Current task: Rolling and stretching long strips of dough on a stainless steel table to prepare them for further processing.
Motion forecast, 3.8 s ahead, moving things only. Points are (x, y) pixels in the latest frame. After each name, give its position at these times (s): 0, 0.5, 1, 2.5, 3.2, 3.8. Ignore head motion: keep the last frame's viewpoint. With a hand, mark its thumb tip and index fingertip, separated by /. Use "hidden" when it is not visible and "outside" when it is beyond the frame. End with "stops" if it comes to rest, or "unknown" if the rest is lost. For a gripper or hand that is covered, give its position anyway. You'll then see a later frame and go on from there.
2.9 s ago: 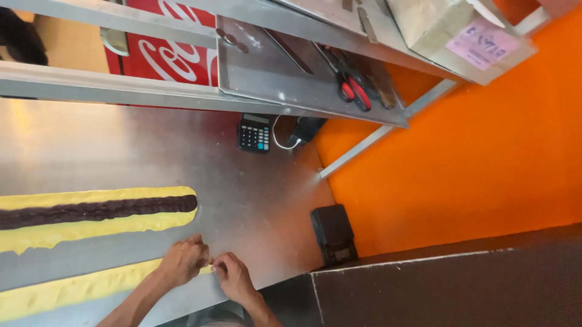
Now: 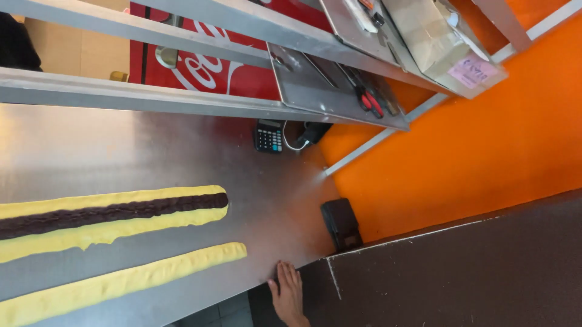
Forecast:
long rolled yellow dough log: (123, 281) (123, 281) (134, 272) (125, 307) (112, 313) (132, 312)
left hand: (54, 300)/(37, 279) outside/(166, 303) outside outside outside/(182, 301) (107, 326)/(93, 313)
right hand: (271, 281)/(279, 264) (177, 315)/(204, 285) outside outside (202, 283)/(198, 271) (280, 269)/(284, 258)

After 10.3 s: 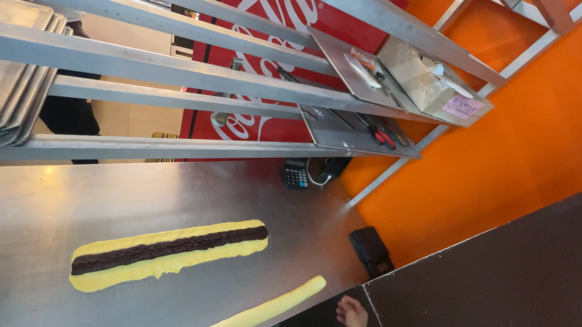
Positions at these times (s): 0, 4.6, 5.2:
long rolled yellow dough log: (266, 311) (262, 311) (270, 291)
right hand: (343, 299)/(344, 297) (329, 284)/(330, 277) (330, 269)/(331, 262)

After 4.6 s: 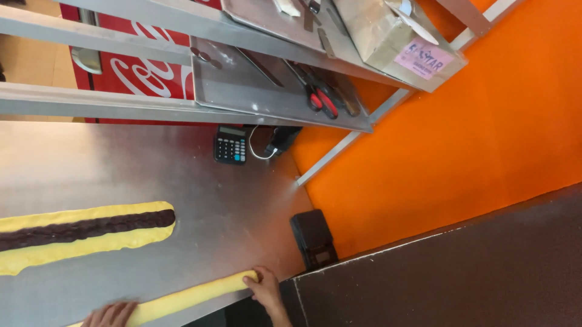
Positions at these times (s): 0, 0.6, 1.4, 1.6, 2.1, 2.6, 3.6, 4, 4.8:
long rolled yellow dough log: (164, 306) (175, 284) (158, 291) (153, 293) outside outside (121, 305) (141, 299) (105, 313)
left hand: outside/(134, 301) (155, 302)/(149, 269) (232, 287)/(227, 264) (229, 282)/(227, 265) (123, 324)/(116, 285) outside/(123, 283) (196, 304)/(195, 264) (221, 283)/(221, 269) (197, 306)/(196, 264)
right hand: (245, 279)/(251, 269) (246, 263)/(251, 253) (237, 281)/(233, 262) (240, 283)/(233, 259) (181, 308)/(177, 274) (175, 308)/(167, 271) (237, 284)/(234, 252) (246, 277)/(240, 262) (230, 292)/(223, 266)

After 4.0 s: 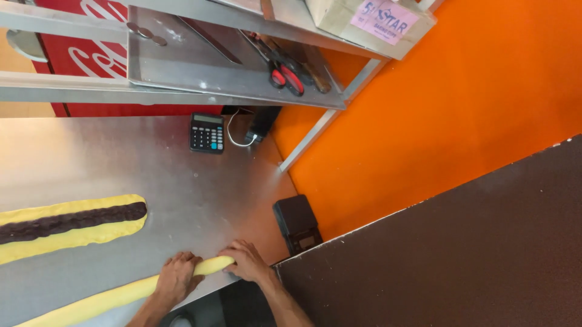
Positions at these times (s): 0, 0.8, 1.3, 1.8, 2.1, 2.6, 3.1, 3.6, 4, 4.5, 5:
long rolled yellow dough log: (114, 298) (74, 314) (86, 310) outside outside outside (43, 321) (70, 310) (74, 312) (97, 303) outside
left hand: (201, 278)/(200, 263) (177, 302)/(174, 259) (196, 288)/(192, 264) outside outside (76, 323)/(77, 301) (130, 304)/(133, 280) (158, 297)/(161, 273) (140, 300)/(135, 285) (163, 291)/(158, 282) outside/(78, 297)
right hand: (224, 271)/(217, 256) (208, 286)/(199, 261) (220, 275)/(216, 255) outside/(72, 300) outside/(50, 314) (125, 305)/(112, 288) (177, 292)/(169, 260) (188, 280)/(180, 265) (208, 272)/(200, 259) (217, 268)/(209, 256) (159, 296)/(167, 260)

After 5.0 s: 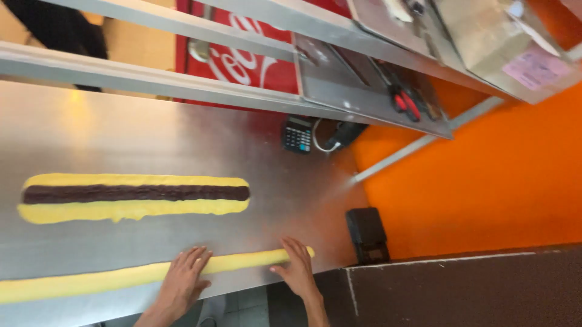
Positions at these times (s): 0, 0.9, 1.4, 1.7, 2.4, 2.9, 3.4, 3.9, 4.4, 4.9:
long rolled yellow dough log: (136, 275) (97, 276) (94, 276) (97, 276) (125, 274) (127, 271) (225, 259) (247, 256) (220, 259) (125, 268)
left hand: (208, 282)/(210, 253) outside (77, 302)/(86, 267) (81, 292)/(89, 267) (145, 291)/(152, 246) (174, 287)/(179, 246) (216, 279)/(217, 246) (238, 270)/(238, 250) (264, 263)/(265, 248) (116, 288)/(106, 267)
right hand: (271, 267)/(280, 240) outside (91, 302)/(87, 266) (94, 297)/(94, 267) (190, 280)/(192, 244) (201, 281)/(201, 246) (296, 288)/(311, 275) (288, 270)/(292, 242) (288, 262)/(284, 233) (283, 267)/(285, 235)

